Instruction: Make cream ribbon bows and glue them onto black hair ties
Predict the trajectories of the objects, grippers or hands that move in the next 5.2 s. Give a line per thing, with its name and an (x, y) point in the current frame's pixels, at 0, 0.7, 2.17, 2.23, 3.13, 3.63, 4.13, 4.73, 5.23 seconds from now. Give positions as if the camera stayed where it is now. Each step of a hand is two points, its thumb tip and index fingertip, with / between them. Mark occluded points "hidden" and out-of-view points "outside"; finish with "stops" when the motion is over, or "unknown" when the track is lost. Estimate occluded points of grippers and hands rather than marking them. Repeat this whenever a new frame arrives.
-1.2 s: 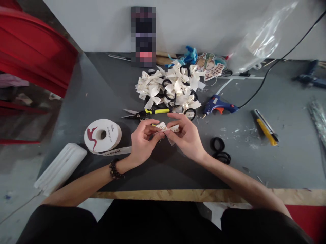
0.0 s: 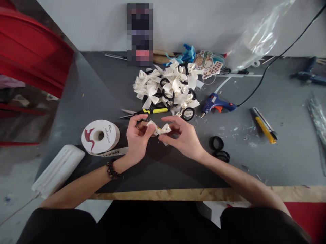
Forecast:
cream ribbon bow: (159, 131) (161, 129) (173, 153) (173, 152) (169, 147) stops
blue hot glue gun: (214, 103) (214, 103) (215, 102) (215, 102) (212, 103) (183, 115) stops
left hand: (155, 126)/(146, 117) (160, 131)/(149, 117) (174, 153)/(172, 154) (174, 152)/(171, 153) (165, 145)/(164, 150) (160, 142)/(164, 150) stops
right hand: (159, 137)/(162, 121) (163, 129)/(167, 120) unknown

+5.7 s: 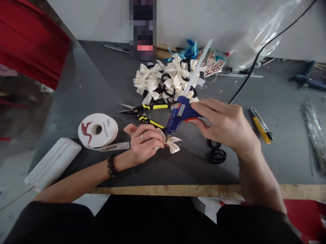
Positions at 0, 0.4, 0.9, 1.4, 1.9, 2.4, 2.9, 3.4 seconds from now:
blue hot glue gun: (183, 111) (182, 110) (182, 112) (186, 108) (186, 109) (184, 110) (189, 105) (200, 98)
right hand: (195, 118)/(188, 110) (197, 115)/(192, 111) (193, 117)/(191, 110) (192, 117)/(194, 107) (192, 117)/(193, 106) (191, 119)/(191, 108) (195, 115)/(195, 102) (197, 114)/(205, 96)

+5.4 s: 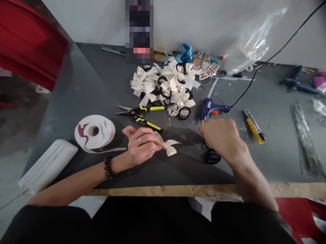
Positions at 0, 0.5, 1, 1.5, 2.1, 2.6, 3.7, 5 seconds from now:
black hair tie: (208, 144) (201, 145) (198, 124) (169, 134) (166, 136) (165, 135) (165, 135) (162, 134)
left hand: (161, 140)/(161, 148) (161, 141)/(160, 148) (160, 141)/(162, 148) (160, 144)/(162, 149) (167, 144)/(160, 145) (170, 142)/(158, 143) (169, 144)/(167, 139) (166, 140)/(163, 140)
right hand: (215, 131)/(210, 138) (209, 137)/(206, 144) (196, 122)/(200, 115) (175, 128)/(172, 127) (173, 129)/(167, 129) (174, 129)/(166, 130) (170, 132)/(166, 131) (168, 133)/(165, 138)

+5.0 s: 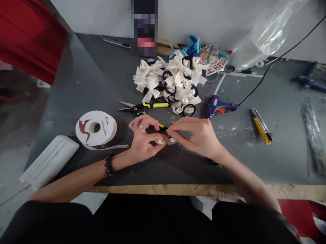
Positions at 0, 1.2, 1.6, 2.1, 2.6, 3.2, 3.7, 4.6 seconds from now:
cream ribbon bow: (167, 141) (169, 138) (167, 140) (167, 138) (164, 136) (171, 124) hidden hidden
black hair tie: (166, 132) (168, 129) (167, 130) (168, 128) (169, 127) (187, 120) hidden hidden
left hand: (169, 138)/(166, 139) (164, 134)/(165, 138) (161, 132)/(166, 139) (164, 132)/(163, 136) (166, 133)/(163, 134) (164, 136)/(160, 120) (163, 141)/(172, 140) (93, 146)/(103, 132)
right hand: (172, 131)/(169, 136) (172, 137)/(168, 135) (173, 134)/(168, 136) (172, 135)/(169, 134) (173, 131)/(171, 137) (176, 123)/(177, 126) (173, 67)/(171, 52) (151, 156)/(144, 154)

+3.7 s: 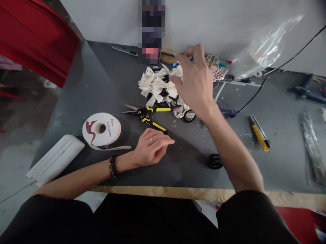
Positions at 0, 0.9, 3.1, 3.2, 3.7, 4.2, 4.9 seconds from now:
white ribbon spool: (101, 129) (101, 129) (107, 135) (107, 135) (103, 130) stops
printed cream ribbon strip: (117, 148) (117, 148) (164, 143) (164, 139) (167, 142) (166, 143) (160, 141)
yellow and black scissors: (144, 113) (144, 113) (144, 113) (144, 113) (144, 113) (144, 113) (169, 127)
left hand: (165, 144)/(174, 143) (98, 146)/(108, 133) (134, 156)/(139, 143) (136, 153)/(139, 142) (137, 143)/(132, 146) (138, 142)/(138, 145) (139, 142)/(141, 143)
right hand: (177, 75)/(176, 62) (153, 158)/(146, 156) (203, 142)/(204, 138) (204, 137)/(207, 132) (166, 125)/(164, 117) (149, 125)/(153, 104) (175, 141)/(165, 138)

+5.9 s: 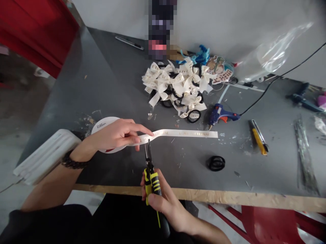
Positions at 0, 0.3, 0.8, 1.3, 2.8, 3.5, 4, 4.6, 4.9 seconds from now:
printed cream ribbon strip: (177, 133) (177, 137) (177, 139) stops
yellow and black scissors: (150, 167) (147, 165) (146, 163) (141, 165) (143, 167) stops
left hand: (143, 139)/(152, 134) (144, 140)/(154, 133) (143, 146)/(154, 132) (139, 150)/(141, 151) (143, 147)/(138, 149) (143, 149)/(138, 151) (144, 150)/(137, 150) stops
right hand: (147, 198)/(146, 184) (142, 198)/(144, 175) (139, 197)/(140, 177) (136, 204)/(135, 179) (138, 208)/(135, 179) (136, 195)/(133, 183) (135, 204)/(134, 179) stops

